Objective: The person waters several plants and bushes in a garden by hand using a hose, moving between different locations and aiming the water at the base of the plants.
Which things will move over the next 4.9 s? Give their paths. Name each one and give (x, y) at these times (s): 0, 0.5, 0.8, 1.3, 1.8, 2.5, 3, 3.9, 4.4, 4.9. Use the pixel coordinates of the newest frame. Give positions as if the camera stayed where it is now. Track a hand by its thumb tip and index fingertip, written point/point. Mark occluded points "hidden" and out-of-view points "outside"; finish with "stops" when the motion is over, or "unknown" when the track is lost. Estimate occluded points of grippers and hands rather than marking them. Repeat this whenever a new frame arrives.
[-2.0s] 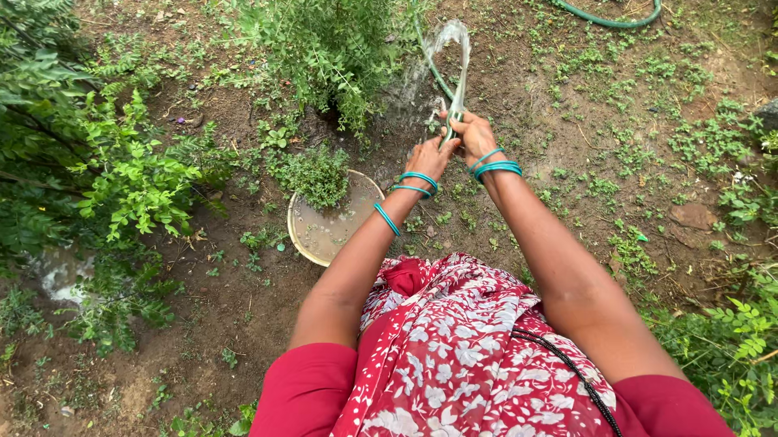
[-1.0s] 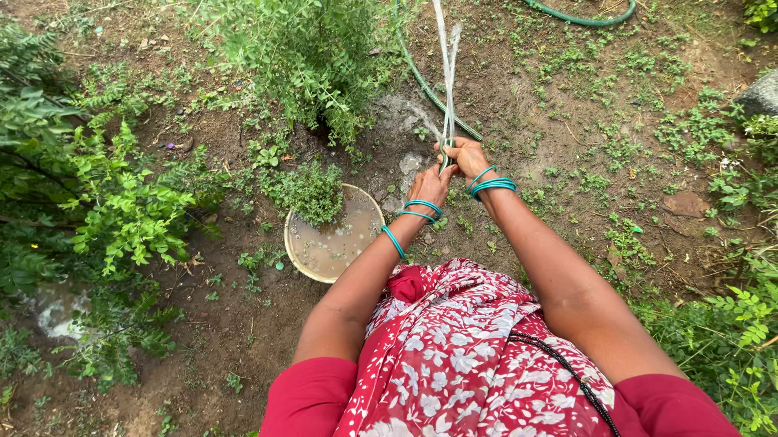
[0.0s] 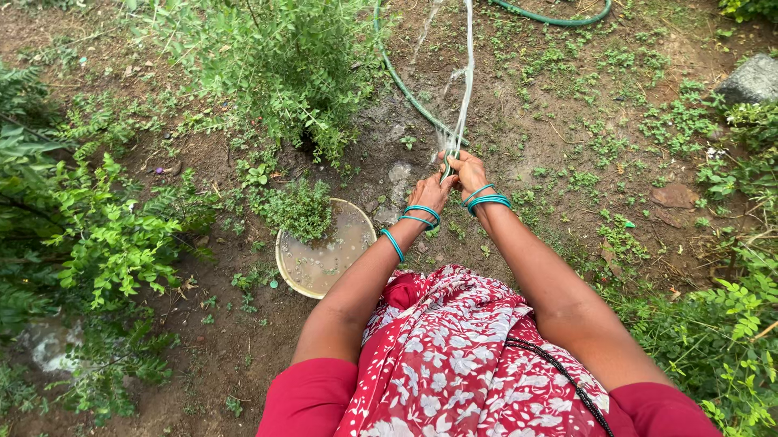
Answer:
green striped garden hose: (447, 170) (465, 174) (467, 177) (462, 175) (464, 171) (474, 171) (471, 173) (471, 179) (494, 186) (488, 181)
left hand: (453, 176)/(443, 181) (472, 181)/(463, 185) (475, 183)/(465, 188) (471, 180)/(462, 185) (472, 177)/(463, 181) (483, 178)/(470, 183) (482, 179)/(467, 185) (480, 185)/(465, 185) (503, 195)/(486, 194) (497, 189)/(481, 185)
right hand: (450, 158)/(442, 155) (467, 160)/(460, 161) (469, 164)/(463, 165) (464, 161)/(458, 162) (468, 156)/(459, 155) (477, 152)/(471, 152) (475, 151)/(469, 155) (474, 154)/(468, 159) (501, 163)/(496, 166) (495, 157)/(489, 161)

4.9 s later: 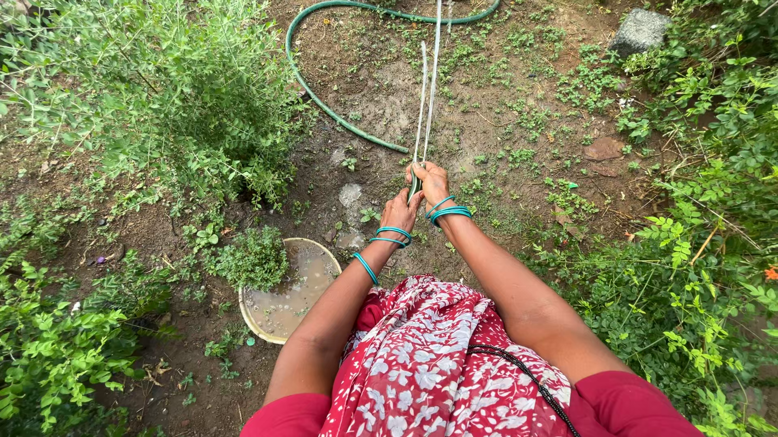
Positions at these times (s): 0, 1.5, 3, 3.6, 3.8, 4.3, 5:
green striped garden hose: (413, 187) (452, 203) (493, 222) (506, 230) (508, 233) (514, 236) (516, 239)
left hand: (421, 193)/(409, 192) (457, 217)/(444, 213) (493, 235)/(483, 226) (506, 243)/(497, 235) (507, 247)/(499, 239) (512, 250)/(503, 244) (514, 251)/(505, 243)
right hand: (414, 163)/(410, 168) (460, 178)/(453, 182) (506, 201)/(499, 204) (522, 212)/(515, 213) (527, 215)/(518, 216) (533, 221)/(525, 221) (535, 221)/(526, 223)

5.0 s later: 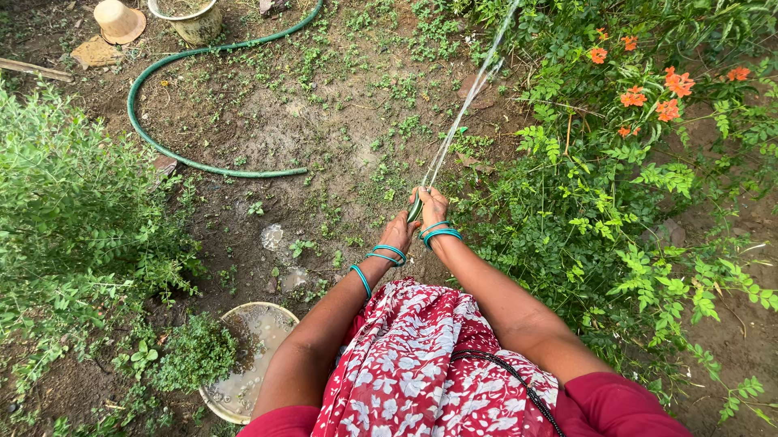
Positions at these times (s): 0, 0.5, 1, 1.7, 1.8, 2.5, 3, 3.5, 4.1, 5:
green striped garden hose: (415, 210) (413, 208) (405, 231) (362, 200) (370, 194) (439, 180) (442, 184) (397, 195) (394, 200) (391, 206)
left hand: (417, 222)/(408, 218) (416, 220)/(408, 215) (403, 257)/(394, 251) (339, 265)/(331, 267) (353, 259)/(342, 255) (437, 190)/(430, 198) (441, 195)/(434, 195) (396, 213)/(388, 208) (392, 216)/(384, 216) (390, 226)/(382, 226)
right hand: (423, 186)/(415, 192) (421, 184)/(414, 189) (425, 184)/(418, 189) (404, 118)/(397, 120) (408, 107)/(400, 111) (458, 135)/(453, 135) (458, 146)/(454, 146) (399, 153)/(395, 159) (402, 166)/(394, 168) (393, 174)/(387, 179)

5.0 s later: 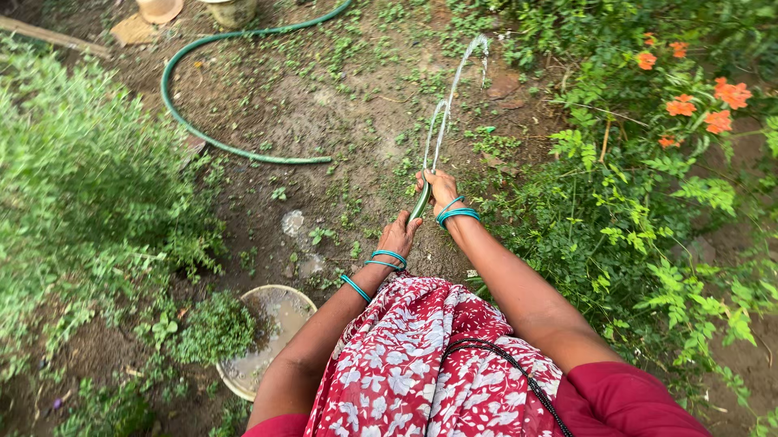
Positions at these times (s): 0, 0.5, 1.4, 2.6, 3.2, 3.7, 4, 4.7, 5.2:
green striped garden hose: (421, 202) (375, 199) (313, 195) (302, 169) (329, 163) (308, 173) (270, 184) (259, 208) (256, 223)
left hand: (418, 221)/(410, 221) (381, 219)/(371, 223) (318, 209)/(313, 215) (301, 183)/(296, 186) (331, 175)/(326, 180) (312, 183)/(313, 196) (274, 194)/(274, 200) (262, 220)/(259, 224) (260, 233)/(255, 235)
right hand: (425, 170)/(418, 174) (368, 165)/(365, 172) (301, 159)/(293, 166) (292, 134)/(290, 140) (324, 134)/(321, 139) (298, 145)/(297, 152) (258, 155)/(253, 163) (250, 184)/(246, 190) (239, 196)/(235, 203)

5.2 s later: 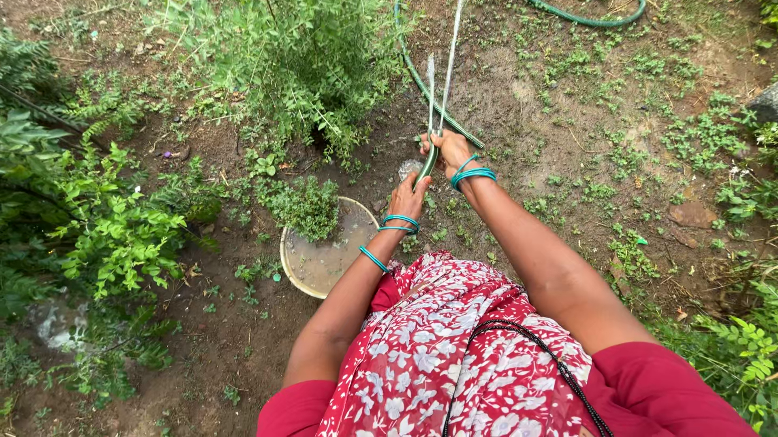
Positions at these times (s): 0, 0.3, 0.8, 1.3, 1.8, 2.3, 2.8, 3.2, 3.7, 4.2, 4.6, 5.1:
green striped garden hose: (427, 168) (416, 174) (392, 175) (376, 177) (333, 173) (334, 175) (310, 156) (300, 132) (301, 120) (304, 139) (289, 275) (298, 251)
left hand: (427, 180)/(416, 176) (417, 186)/(407, 181) (393, 189)/(385, 189) (379, 189)/(373, 196) (337, 188)/(335, 187) (336, 185)/(332, 188) (311, 165)/(313, 169) (301, 142)/(300, 148) (301, 122)/(307, 137) (302, 147)/(310, 160) (304, 151)/(302, 156) (329, 163)/(316, 159)
right hand: (433, 136)/(425, 138) (421, 143)/(414, 146) (397, 144)/(388, 148) (377, 145)/(370, 150) (330, 146)/(321, 151) (332, 141)/(324, 147) (312, 134)/(303, 139) (304, 107)/(293, 109) (302, 97)/(296, 101) (314, 114)/(302, 121) (311, 125)/(310, 131) (313, 140)/(332, 146)

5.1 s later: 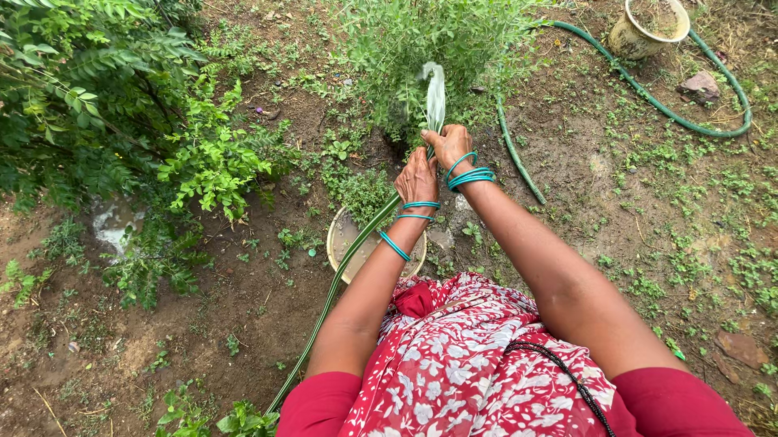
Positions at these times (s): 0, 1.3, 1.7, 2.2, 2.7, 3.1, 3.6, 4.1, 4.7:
green striped garden hose: (372, 227) (376, 239) (377, 237) (377, 243) (387, 242) (392, 239) (399, 237) (385, 240) (379, 254)
left hand: (434, 159)/(423, 151) (439, 179)/(426, 181) (440, 183)/(428, 184) (439, 194)/(426, 193) (454, 199)/(441, 196) (463, 197)/(450, 193) (471, 195)/(458, 190) (447, 184)/(433, 184) (441, 195)/(428, 195)
right hand: (424, 134)/(437, 145) (437, 138)/(433, 148) (436, 139)/(435, 154) (437, 152)/(435, 162) (455, 159)/(451, 169) (466, 157)/(461, 167) (478, 154)/(470, 164) (443, 138)/(439, 144) (433, 153)/(432, 167)

